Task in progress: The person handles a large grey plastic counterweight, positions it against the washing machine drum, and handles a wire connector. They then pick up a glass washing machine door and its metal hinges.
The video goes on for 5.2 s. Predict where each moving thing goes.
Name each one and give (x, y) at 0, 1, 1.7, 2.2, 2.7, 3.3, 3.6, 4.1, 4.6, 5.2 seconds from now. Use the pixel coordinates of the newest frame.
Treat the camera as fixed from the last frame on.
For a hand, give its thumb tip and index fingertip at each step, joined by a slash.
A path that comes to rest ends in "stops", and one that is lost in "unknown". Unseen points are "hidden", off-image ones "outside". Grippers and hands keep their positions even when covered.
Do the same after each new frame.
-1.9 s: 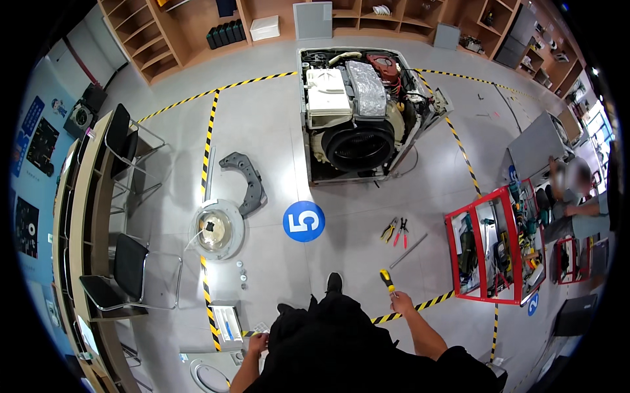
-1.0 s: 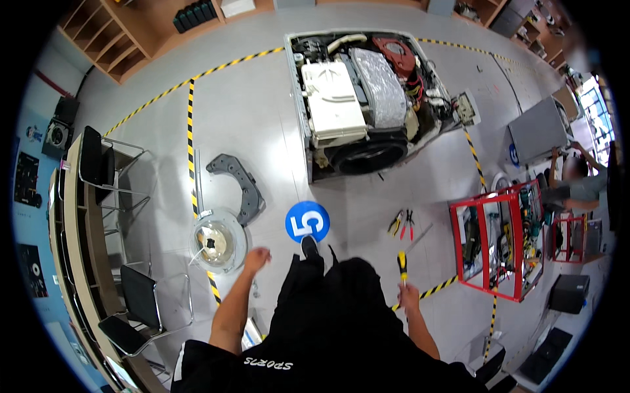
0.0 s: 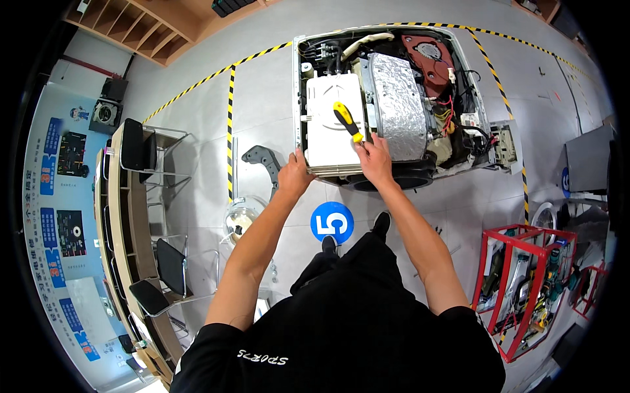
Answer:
yellow and black screwdriver: (353, 132) (339, 136) (422, 261) (392, 316) (396, 337) (515, 327) (531, 294) hidden hidden hidden
right hand: (359, 149)/(362, 149) (344, 153)/(348, 155) (418, 270)/(420, 276) (390, 320)/(388, 325) (391, 343)/(386, 346) (500, 336)/(506, 332) (527, 299)/(525, 296) (526, 293)/(525, 291) (474, 313)/(479, 303) (425, 339)/(428, 331)

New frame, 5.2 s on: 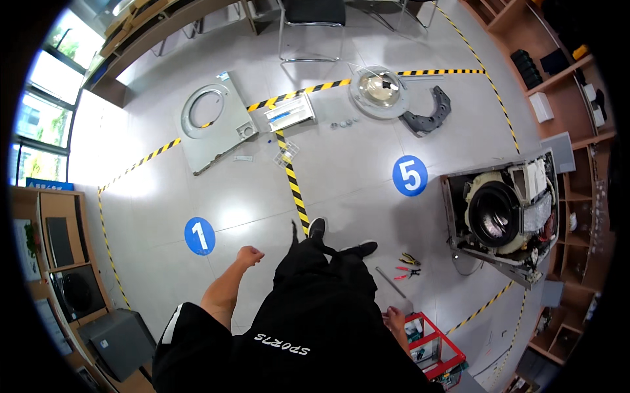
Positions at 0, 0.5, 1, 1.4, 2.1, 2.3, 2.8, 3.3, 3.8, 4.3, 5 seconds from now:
left hand: (262, 255)/(259, 257) (266, 249)/(266, 255) (268, 246)/(265, 253) (265, 258)/(265, 260) (360, 202)/(355, 178) (378, 230)/(389, 205) (351, 182)/(377, 192) (368, 211)/(378, 189) (334, 166)/(360, 187) (306, 211)/(301, 204) (342, 161)/(335, 160)
right hand: (389, 308)/(388, 306) (388, 291)/(388, 288) (380, 296)/(379, 296) (390, 290)/(390, 290) (380, 197)/(362, 195) (385, 194)/(359, 183) (351, 207)/(360, 184) (389, 209)/(364, 192) (384, 254)/(382, 252) (366, 296)/(364, 298) (410, 253)/(405, 256)

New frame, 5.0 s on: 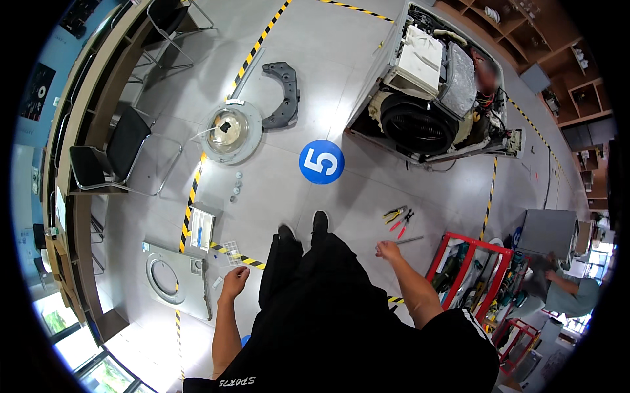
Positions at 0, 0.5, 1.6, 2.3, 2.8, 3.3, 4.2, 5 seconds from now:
left hand: (247, 270)/(245, 269) (231, 230)/(234, 234) (222, 187)/(226, 192) (209, 105)/(211, 111) (240, 46)/(237, 51) (288, 15)/(285, 21) outside outside
right hand: (376, 242)/(376, 246) (364, 207)/(363, 210) (350, 111)/(349, 117) (349, 144)/(344, 152) (314, 138)/(312, 144) (334, 95)/(335, 102) (296, 37)/(293, 40) (290, 51)/(288, 55)

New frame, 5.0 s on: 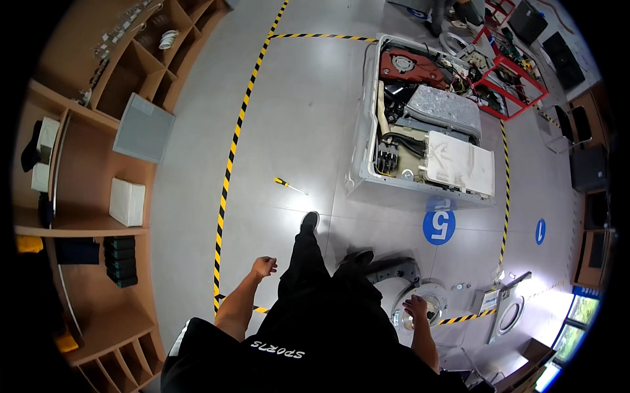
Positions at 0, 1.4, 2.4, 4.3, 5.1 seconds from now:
left hand: (275, 258)/(276, 262) (260, 218)/(262, 223) (254, 197)/(253, 201) (277, 233)/(274, 236) (269, 241)/(268, 246)
right hand: (413, 296)/(410, 296) (374, 288)/(374, 289) (325, 314)/(321, 314) (344, 325)/(341, 323) (362, 319)/(359, 318)

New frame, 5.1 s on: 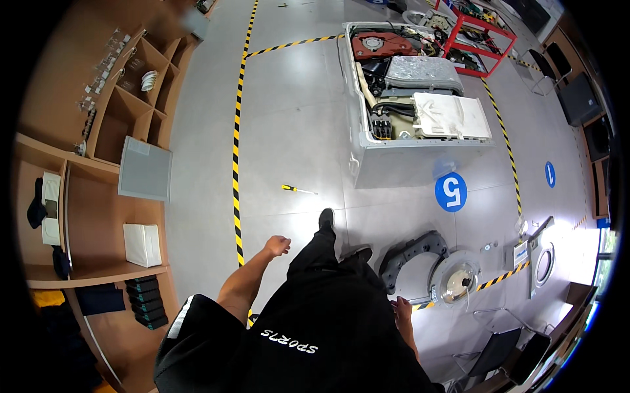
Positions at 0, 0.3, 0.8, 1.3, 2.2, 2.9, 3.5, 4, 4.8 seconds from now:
left hand: (290, 239)/(289, 245) (290, 240)/(290, 245) (294, 241)/(293, 247) (284, 250)/(285, 255) (252, 232)/(256, 236) (216, 187)/(220, 192) (209, 130)/(210, 137) (231, 81)/(231, 85) (251, 81)/(248, 84)
right hand: (399, 297)/(397, 298) (399, 296)/(396, 297) (403, 294)/(401, 295) (398, 291)/(396, 292) (372, 222)/(375, 226) (314, 137)/(317, 142) (311, 158)/(311, 165) (255, 163)/(258, 170) (265, 187)/(266, 192)

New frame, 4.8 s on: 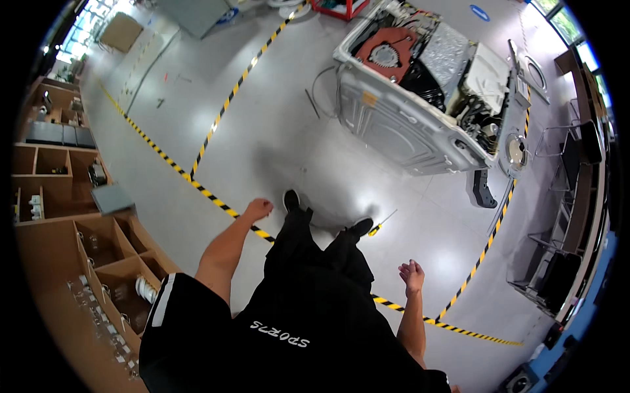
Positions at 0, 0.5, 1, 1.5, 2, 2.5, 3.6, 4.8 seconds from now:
small metal bolt: (304, 171) (304, 171) (302, 166) (243, 86) outside outside hidden hidden
left hand: (272, 205)/(270, 209) (300, 186)/(299, 185) (307, 169)/(307, 171) (254, 98)/(261, 93) (240, 1)/outside outside outside outside
right hand: (412, 262)/(410, 261) (376, 322)/(372, 325) (384, 314)/(380, 318) (370, 250)/(371, 256) (321, 148)/(320, 155) (309, 101)/(308, 108) outside (484, 45)/(481, 48)

